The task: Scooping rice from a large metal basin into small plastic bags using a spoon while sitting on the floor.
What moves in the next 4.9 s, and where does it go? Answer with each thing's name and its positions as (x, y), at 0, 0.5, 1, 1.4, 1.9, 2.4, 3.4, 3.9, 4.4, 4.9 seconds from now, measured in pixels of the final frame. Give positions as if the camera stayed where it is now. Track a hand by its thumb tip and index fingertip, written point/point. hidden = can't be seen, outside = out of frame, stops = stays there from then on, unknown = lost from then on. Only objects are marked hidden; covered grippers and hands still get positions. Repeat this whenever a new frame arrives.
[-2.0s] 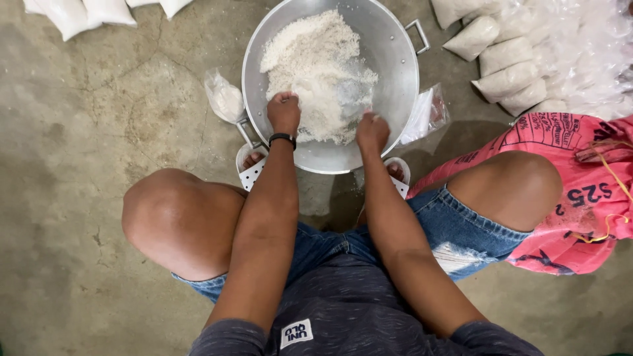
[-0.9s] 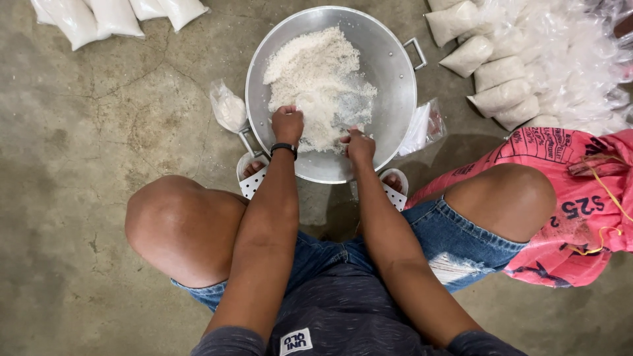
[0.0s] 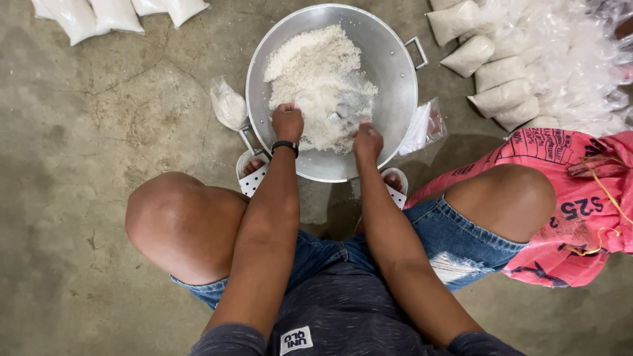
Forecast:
metal spoon: (350, 121) (359, 100) (356, 123) (359, 110) (362, 112) (360, 103) (359, 106) (361, 112) (358, 109) (349, 103)
right hand: (364, 122)/(356, 129) (367, 103)/(355, 109) (369, 120)/(357, 132) (370, 110)/(359, 115) (373, 113)/(362, 125) (372, 104)/(358, 114) (371, 106)/(358, 114) (370, 113)/(358, 128) (369, 108)/(357, 112) (360, 110)/(350, 123)

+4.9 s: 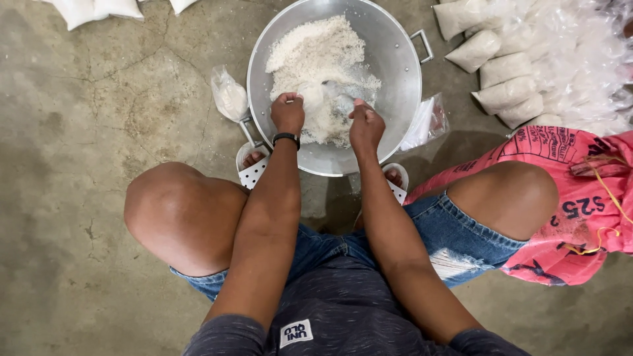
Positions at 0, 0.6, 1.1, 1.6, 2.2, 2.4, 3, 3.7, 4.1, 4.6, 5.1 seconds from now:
metal spoon: (350, 100) (358, 92) (351, 96) (353, 102) (354, 96) (351, 106) (344, 89) (364, 87) (362, 100) (360, 108) (359, 95)
right hand: (361, 107)/(350, 120) (373, 96)/(358, 102) (367, 102)/(354, 117) (369, 101)/(355, 104) (377, 93)/(362, 104) (371, 101)/(363, 105) (357, 102)/(349, 99) (380, 88)/(373, 89) (370, 104)/(366, 103) (375, 102)/(369, 100) (369, 94)/(363, 94)

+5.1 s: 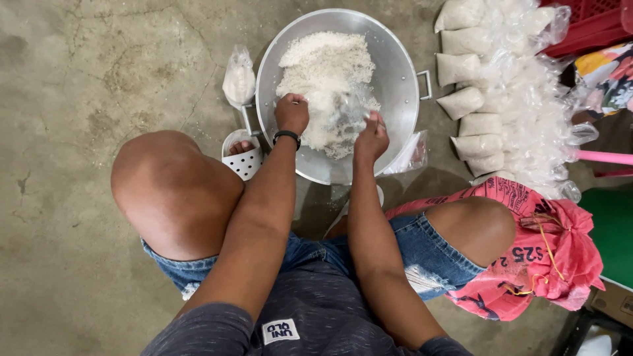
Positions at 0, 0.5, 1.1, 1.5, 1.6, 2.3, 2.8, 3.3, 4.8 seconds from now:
metal spoon: (363, 113) (358, 114) (360, 104) (345, 118) (346, 117) (354, 100) (355, 113) (360, 102) (355, 96)
left hand: (303, 100)/(305, 100) (303, 99)/(305, 99) (297, 98)/(300, 99) (303, 88)/(300, 99) (312, 87)/(301, 99) (308, 98)/(308, 98) (308, 108)/(308, 106) (310, 99)/(310, 99) (308, 97)/(308, 98)
right hand: (373, 115)/(367, 113) (376, 116)/(370, 112) (367, 107)/(360, 107) (356, 119)/(351, 116) (360, 118)/(354, 115) (367, 110)/(363, 102) (367, 110)/(365, 105) (379, 111)/(372, 105) (373, 103)/(364, 99)

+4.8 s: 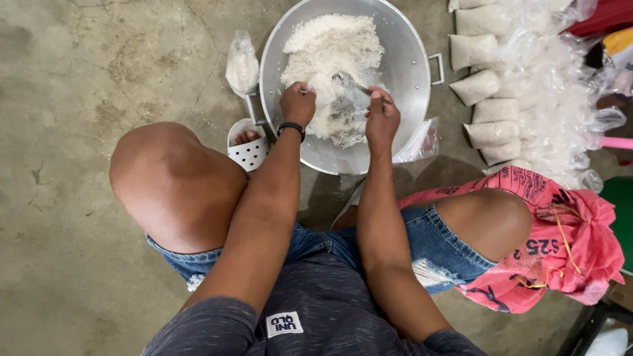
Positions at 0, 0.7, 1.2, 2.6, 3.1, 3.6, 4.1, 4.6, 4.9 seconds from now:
metal spoon: (359, 87) (337, 109) (336, 108) (338, 108) (348, 103) (348, 107) (348, 110) (353, 107) (368, 111)
small clear plastic bag: (324, 97) (325, 98) (324, 99) (324, 102) (330, 98) (331, 95) (335, 93) (338, 90) (341, 86)
left hand: (311, 90)/(312, 91) (313, 93)/(315, 94) (312, 94)/(316, 99) (311, 94)/(313, 98) (312, 88)/(313, 93) (311, 86)/(313, 84) (313, 84)/(313, 81) (322, 82)/(319, 74) (326, 81)/(322, 61)
right hand: (377, 94)/(368, 90) (342, 106)/(341, 111) (335, 106)/(338, 111) (334, 105)/(334, 109) (344, 94)/(343, 94) (349, 95)/(347, 97) (350, 108)/(348, 110) (363, 101)/(362, 98) (377, 109)/(374, 109)

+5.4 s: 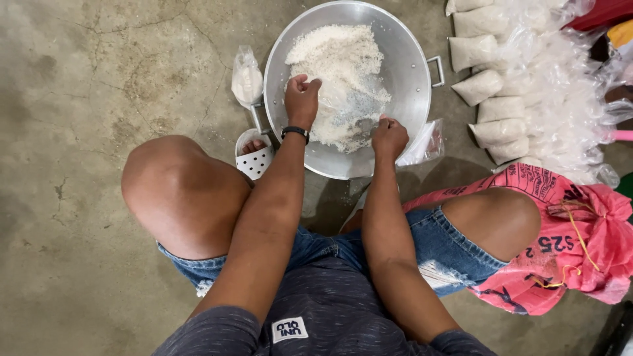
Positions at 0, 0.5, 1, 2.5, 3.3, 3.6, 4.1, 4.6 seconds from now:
metal spoon: (370, 121) (358, 134) (362, 128) (363, 91) (349, 114) (363, 102) (376, 91) (368, 108)
left hand: (319, 80)/(306, 76) (324, 82)/(309, 81) (321, 79)/(309, 83) (323, 78)/(321, 81) (328, 81)/(316, 77) (328, 93)/(317, 77) (319, 91)/(317, 78) (319, 88)/(314, 73)
right hand: (385, 119)/(381, 120) (368, 130)/(366, 136) (374, 126)/(371, 130) (384, 88)/(378, 89) (361, 118)/(361, 114) (386, 108)/(377, 105) (396, 88)/(382, 90) (387, 109)/(379, 108)

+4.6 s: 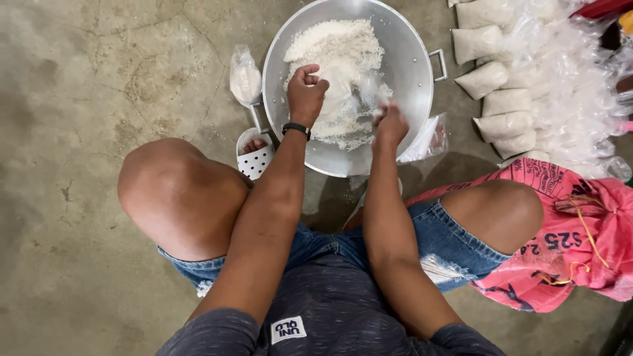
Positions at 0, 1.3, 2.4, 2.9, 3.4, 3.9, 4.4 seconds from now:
metal spoon: (374, 103) (373, 107) (372, 81) (387, 83) (369, 101) (370, 85) (366, 88)
right hand: (393, 104)/(385, 103) (390, 108)/(379, 108) (394, 83)/(384, 85) (405, 92)/(402, 85) (379, 103)/(380, 99) (395, 95)/(384, 90) (380, 86)/(372, 89)

